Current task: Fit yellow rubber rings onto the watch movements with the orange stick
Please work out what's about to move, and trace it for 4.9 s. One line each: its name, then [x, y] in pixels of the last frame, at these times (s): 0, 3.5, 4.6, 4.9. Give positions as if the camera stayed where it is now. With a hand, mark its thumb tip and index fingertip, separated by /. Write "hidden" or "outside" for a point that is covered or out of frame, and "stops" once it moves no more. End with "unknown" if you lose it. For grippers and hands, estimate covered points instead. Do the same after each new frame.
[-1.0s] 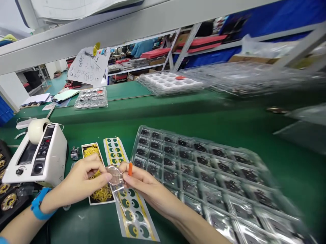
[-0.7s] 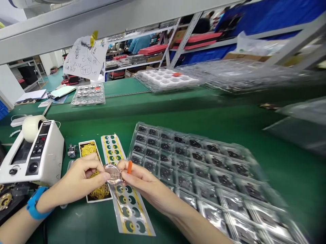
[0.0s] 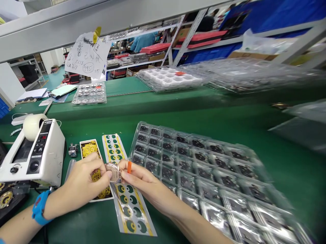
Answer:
orange stick: [129, 167] [129, 168] [124, 195] [116, 204]
rose-gold watch case: [113, 173] [119, 123] stops
rose-gold watch case: hidden [77, 185] [93, 172] [94, 174]
left hand: [106, 170]/[100, 180] [75, 184]/[79, 167] [95, 172]/[94, 161] [95, 171]/[96, 164]
right hand: [121, 169]/[122, 179] [120, 161]/[111, 168] [112, 186]/[102, 183] [110, 194]/[98, 187]

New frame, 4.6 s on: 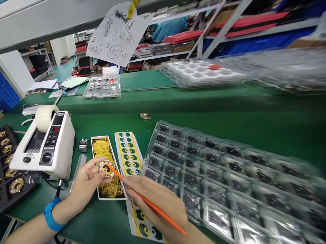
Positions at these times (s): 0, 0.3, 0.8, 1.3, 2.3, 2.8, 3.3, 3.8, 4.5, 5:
orange stick: [146, 200] [134, 208] [163, 190] [127, 191] [131, 187] [131, 201] [133, 189] [187, 156] [171, 155] [136, 204]
rose-gold watch case: [106, 169] [108, 171] [106, 177] [109, 177] [112, 174] [105, 166] [94, 157] [94, 159] [105, 172] [106, 172]
left hand: [110, 170]/[107, 158] [111, 170]/[109, 161] [117, 182]/[111, 172] [117, 181]/[116, 169] [112, 180]/[116, 164] [105, 172]/[107, 157] [95, 162]/[93, 150] [96, 163]/[92, 151] [111, 177]/[112, 165] [114, 185]/[116, 187]
right hand: [129, 188]/[119, 183] [126, 196]/[112, 186] [150, 183]/[132, 177] [120, 179]/[115, 182] [119, 177]/[116, 183] [117, 182]/[111, 184] [121, 181]/[115, 184] [194, 157]/[179, 152] [170, 153]/[160, 154] [124, 190]/[110, 182]

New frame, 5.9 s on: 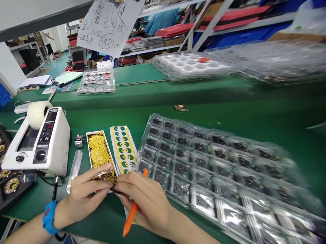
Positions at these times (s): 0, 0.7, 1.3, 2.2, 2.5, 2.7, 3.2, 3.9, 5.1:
orange stick: [135, 204] [144, 213] [138, 206] [149, 216] [153, 213] [152, 214] [144, 170] [137, 168] [121, 170]
rose-gold watch case: [104, 175] [103, 173] [104, 177] [101, 186] [100, 185] [101, 183] [105, 170] [111, 170] [107, 169]
black watch component with flex cable: [115, 190] [114, 194] [114, 189] [116, 201] [115, 200] [115, 198] [115, 167] [112, 171] hidden
left hand: [105, 184]/[117, 187] [106, 186]/[116, 186] [106, 184]/[117, 186] [105, 191]/[116, 193] [104, 191]/[115, 191] [105, 189]/[115, 189] [108, 172]/[113, 160] [110, 178]/[112, 157] [111, 170]/[108, 166]
right hand: [122, 189]/[113, 191] [124, 194]/[115, 194] [129, 200]/[114, 194] [130, 205]/[116, 203] [122, 203]/[122, 212] [125, 205]/[120, 208] [122, 166]/[121, 174] [116, 167]/[117, 175] [110, 167]/[114, 172]

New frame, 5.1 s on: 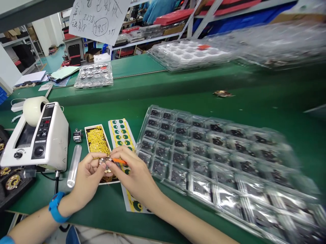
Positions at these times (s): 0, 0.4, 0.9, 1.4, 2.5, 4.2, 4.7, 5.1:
orange stick: [119, 161] [133, 183] [130, 177] [129, 177] [127, 180] [132, 170] [123, 162] [122, 164]
rose-gold watch case: [105, 162] [106, 165] [106, 168] [103, 167] [101, 173] [111, 170] stops
left hand: [109, 162]/[106, 158] [109, 167]/[106, 169] [113, 167]/[110, 160] [109, 170]/[113, 161] [114, 173]/[102, 174] [35, 176]/[37, 188] [110, 166]/[104, 179] [108, 168]/[103, 179]
right hand: [109, 160]/[112, 164] [113, 171]/[111, 167] [112, 166]/[108, 165] [111, 167]/[108, 166] [110, 169]/[122, 185] [117, 175]/[116, 180] [119, 166]/[118, 177] [116, 168]/[120, 178]

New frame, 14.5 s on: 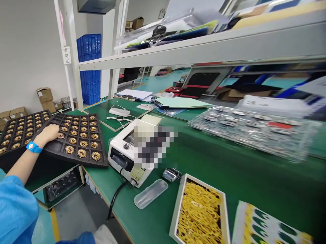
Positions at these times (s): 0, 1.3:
rose-gold watch case: [60, 136] outside
left hand: [61, 132]/[59, 132] outside/[247, 241]

